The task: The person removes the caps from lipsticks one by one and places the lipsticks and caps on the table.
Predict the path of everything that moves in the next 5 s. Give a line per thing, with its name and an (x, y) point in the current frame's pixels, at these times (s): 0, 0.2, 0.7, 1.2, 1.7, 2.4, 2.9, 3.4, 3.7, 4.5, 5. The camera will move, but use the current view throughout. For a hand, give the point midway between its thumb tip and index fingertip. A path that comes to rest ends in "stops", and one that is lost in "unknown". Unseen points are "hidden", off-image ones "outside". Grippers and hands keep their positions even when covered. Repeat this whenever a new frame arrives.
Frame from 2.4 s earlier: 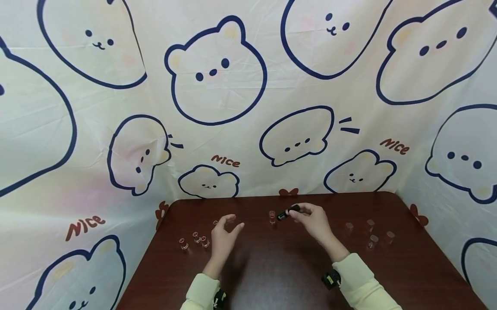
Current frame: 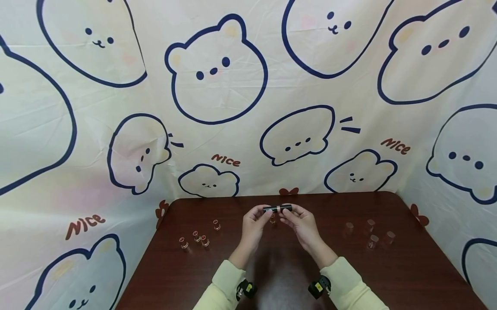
black lipstick with rose-gold tube: (271, 208) (271, 209) (269, 211) (268, 211) (267, 216) (262, 217) (257, 220) (253, 222) (250, 223) (242, 225) (237, 224)
black lipstick cap: (286, 207) (286, 208) (286, 209) (288, 209) (294, 209) (315, 215) (332, 222) (341, 227) (348, 229) (354, 236) (354, 238)
left hand: (266, 209) (265, 209) (264, 211) (260, 210) (258, 214) (253, 219) (250, 218) (248, 224) (246, 225) (239, 225) (234, 224)
right hand: (277, 207) (277, 209) (277, 210) (281, 208) (287, 209) (308, 214) (324, 222) (333, 228) (340, 232) (346, 243) (346, 245)

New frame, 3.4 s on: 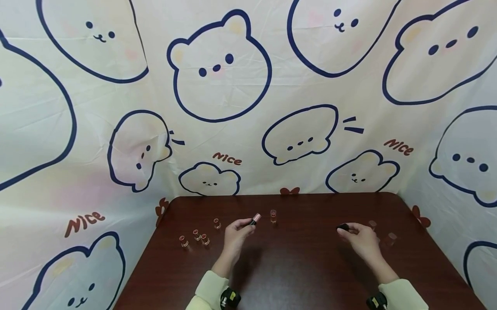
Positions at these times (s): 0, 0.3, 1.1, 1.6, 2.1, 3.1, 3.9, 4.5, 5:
black lipstick with rose-gold tube: (254, 221) (251, 222) (242, 224) (238, 223) (235, 222) (231, 224) stops
black lipstick cap: (343, 227) (349, 230) (356, 237) (355, 239) (355, 240) (355, 241) hidden hidden (354, 242)
left hand: (249, 223) (247, 224) (239, 225) (235, 223) (233, 222) (228, 226) stops
right hand: (335, 228) (341, 232) (347, 244) (347, 246) (346, 245) (347, 247) (349, 238) (321, 220) (289, 215)

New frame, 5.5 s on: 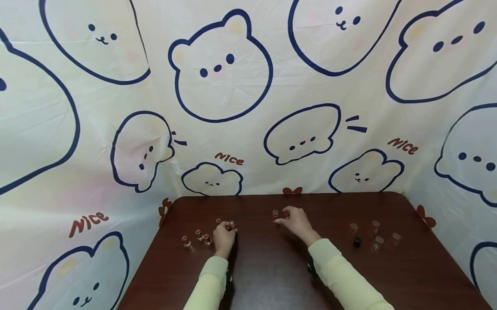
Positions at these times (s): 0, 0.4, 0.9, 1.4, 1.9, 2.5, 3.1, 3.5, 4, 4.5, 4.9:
shiny metallic lipstick: (276, 220) (276, 220) (276, 220) (279, 220) (284, 221) (286, 220) (286, 216) (285, 214) (283, 210) (280, 207) (277, 208)
clear pinkish lipstick cap: (276, 213) (275, 213) (275, 213) (279, 212) (285, 212) (288, 212) (291, 210) (293, 208) (293, 205) (290, 204) (288, 205)
left hand: (230, 228) (229, 228) (230, 228) (230, 228) (230, 228) (230, 224) (230, 216) (240, 211) (255, 211) (264, 211) (266, 211)
right hand: (274, 215) (270, 216) (269, 216) (272, 216) (278, 217) (280, 217) (283, 213) (287, 211) (287, 206) (284, 205) (281, 206)

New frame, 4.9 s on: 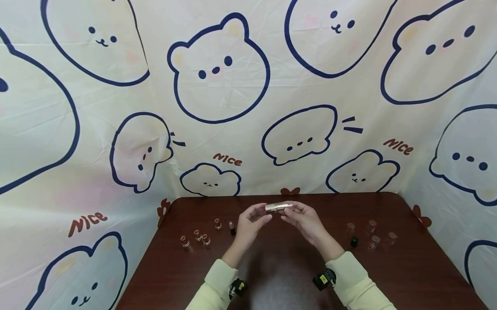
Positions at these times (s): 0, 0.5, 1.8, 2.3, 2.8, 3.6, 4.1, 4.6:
shiny metallic lipstick: (275, 208) (274, 207) (266, 207) (262, 208) (256, 210) (242, 211) (239, 217) (234, 223)
clear pinkish lipstick cap: (285, 205) (284, 206) (290, 205) (302, 206) (316, 210) (327, 220) (330, 227) (338, 233)
left hand: (264, 210) (265, 209) (256, 208) (251, 210) (246, 214) (234, 212) (234, 220) (230, 228)
right hand: (278, 206) (278, 207) (285, 205) (296, 205) (311, 209) (324, 219) (326, 226) (330, 238)

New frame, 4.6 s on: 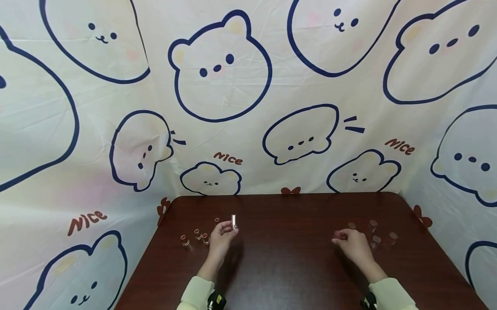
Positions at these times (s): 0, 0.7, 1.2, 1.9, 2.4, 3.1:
shiny metallic lipstick: (235, 222) (229, 231) (227, 235) stops
clear pinkish lipstick cap: (339, 233) (346, 238) stops
left hand: (230, 227) (226, 235) stops
right hand: (331, 238) (340, 243) (341, 246) stops

